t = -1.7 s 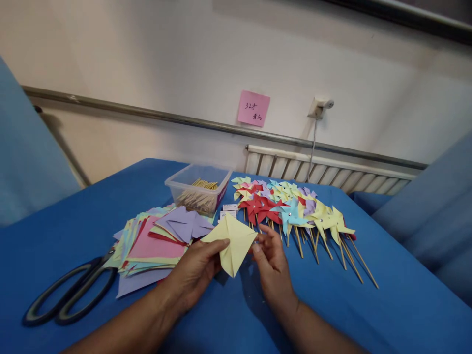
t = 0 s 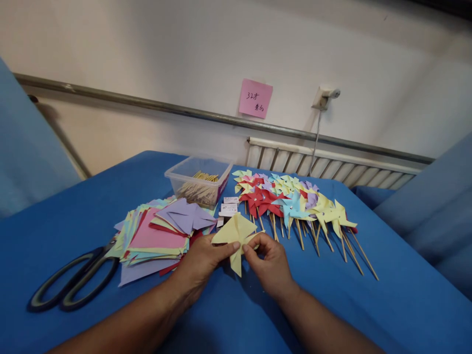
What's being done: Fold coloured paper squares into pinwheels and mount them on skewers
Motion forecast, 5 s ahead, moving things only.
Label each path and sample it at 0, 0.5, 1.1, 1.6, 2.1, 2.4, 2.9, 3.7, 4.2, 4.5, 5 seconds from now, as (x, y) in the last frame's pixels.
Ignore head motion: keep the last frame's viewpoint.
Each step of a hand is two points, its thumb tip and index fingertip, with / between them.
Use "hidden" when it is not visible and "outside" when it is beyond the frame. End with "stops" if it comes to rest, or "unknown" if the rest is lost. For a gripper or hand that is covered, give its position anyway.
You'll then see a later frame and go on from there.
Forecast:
yellow paper pinwheel: (237, 239) (238, 239) (237, 241) (238, 271) (241, 267) (240, 264) (248, 244) (228, 232) (237, 239) (239, 241) (241, 240)
left hand: (243, 241)/(243, 237) (244, 242)/(243, 236) (240, 244)/(241, 236) (235, 276)/(237, 261) (235, 272)/(236, 260) (238, 266)/(238, 255) (246, 244)/(247, 239) (226, 230)/(232, 224) (238, 239)/(241, 235) (241, 242)/(243, 240) (242, 243)/(243, 240)
right hand: (246, 247)/(250, 254) (245, 246)/(249, 254) (250, 239)/(255, 232) (236, 266)/(241, 249) (241, 255)/(243, 249) (236, 260)/(243, 246) (249, 237)/(252, 229) (242, 257)/(241, 232) (241, 246)/(245, 254) (243, 243)/(248, 252) (243, 242)/(249, 252)

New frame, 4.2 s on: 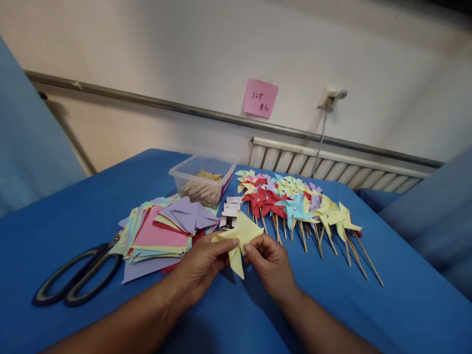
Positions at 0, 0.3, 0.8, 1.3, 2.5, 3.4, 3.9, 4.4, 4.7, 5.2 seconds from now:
yellow paper pinwheel: (240, 239) (243, 241) (244, 241) (244, 242) (240, 272) (249, 245) (239, 238) stops
left hand: (242, 239)/(245, 235) (245, 242)/(247, 240) (246, 243)/(247, 240) (246, 244)/(245, 241) (244, 270)/(243, 254) (252, 244)/(254, 239) (238, 235)/(240, 229) (237, 237)/(241, 229) (238, 238)/(242, 229) (240, 239)/(245, 235)
right hand: (245, 247)/(248, 254) (246, 243)/(252, 253) (247, 243)/(252, 253) (247, 244)/(253, 253) (241, 267)/(245, 251) (252, 239)/(259, 236) (255, 242)/(262, 225) (244, 261)/(238, 254) (240, 262)/(238, 264) (246, 248)/(248, 254)

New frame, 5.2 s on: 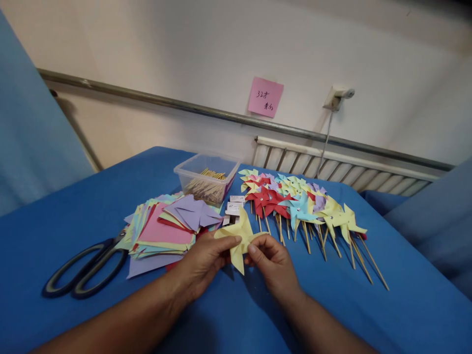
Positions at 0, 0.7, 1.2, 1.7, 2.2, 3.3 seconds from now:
left hand: (244, 238)/(248, 234) (245, 238)/(247, 234) (249, 242)/(249, 240) (249, 243)/(250, 239) (251, 246)/(251, 243) (243, 235)/(246, 233)
right hand: (249, 246)/(252, 252) (250, 248)/(248, 251) (255, 244)/(254, 244) (257, 244)/(255, 243) (258, 243)/(256, 242) (249, 247)/(246, 252)

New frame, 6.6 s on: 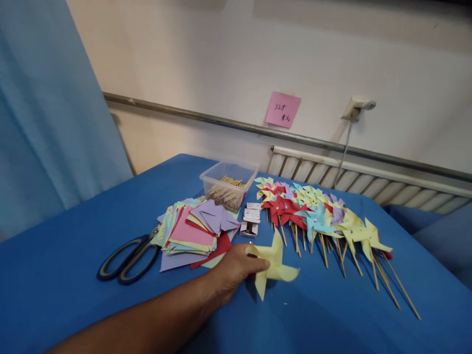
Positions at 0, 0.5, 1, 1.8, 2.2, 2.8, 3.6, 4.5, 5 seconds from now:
yellow paper pinwheel: (271, 264) (281, 284) (274, 294) (274, 293) stops
left hand: (273, 265)/(270, 263) (279, 285)/(268, 280) (265, 297)/(261, 294) stops

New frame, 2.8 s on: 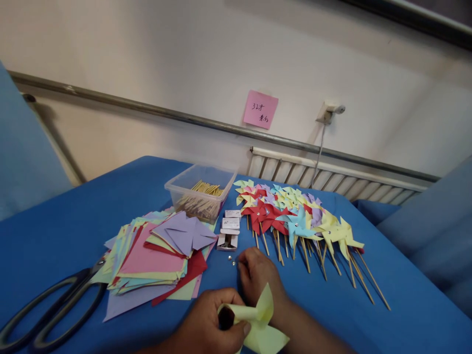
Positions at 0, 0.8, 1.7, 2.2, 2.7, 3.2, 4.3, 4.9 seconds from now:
yellow paper pinwheel: (257, 320) (258, 320) (258, 321) (258, 321) (258, 322) (257, 323) (233, 273) (229, 267)
left hand: (247, 329)/(242, 325) (249, 330)/(243, 326) (248, 330)/(243, 326) (247, 331)/(242, 327) (246, 327)/(242, 325) (246, 329)/(242, 326) (235, 272)/(228, 277) (231, 264)/(226, 264)
right hand: (244, 265)/(239, 265) (239, 267)/(234, 272) (240, 271)/(235, 274) (242, 268)/(239, 269) (241, 274)/(241, 281) (239, 277)/(239, 282) (246, 273)/(243, 278) (252, 262)/(245, 262)

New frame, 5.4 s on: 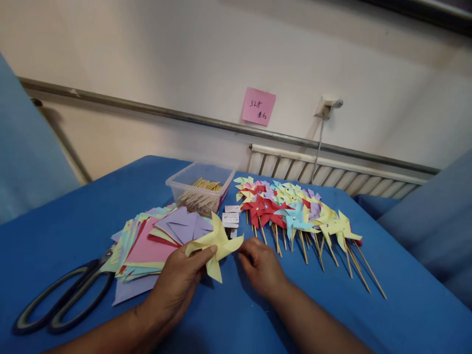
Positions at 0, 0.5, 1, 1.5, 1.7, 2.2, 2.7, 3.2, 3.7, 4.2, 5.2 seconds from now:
yellow paper pinwheel: (218, 247) (220, 247) (221, 247) (221, 251) (221, 251) (222, 252) (222, 253) (222, 253) stops
left hand: (220, 244)/(220, 242) (222, 244)/(223, 239) (223, 245)/(224, 239) (223, 248)/(225, 242) (223, 249)/(225, 242) (224, 249)/(227, 243) (225, 249)/(226, 244) (224, 251)/(224, 247) stops

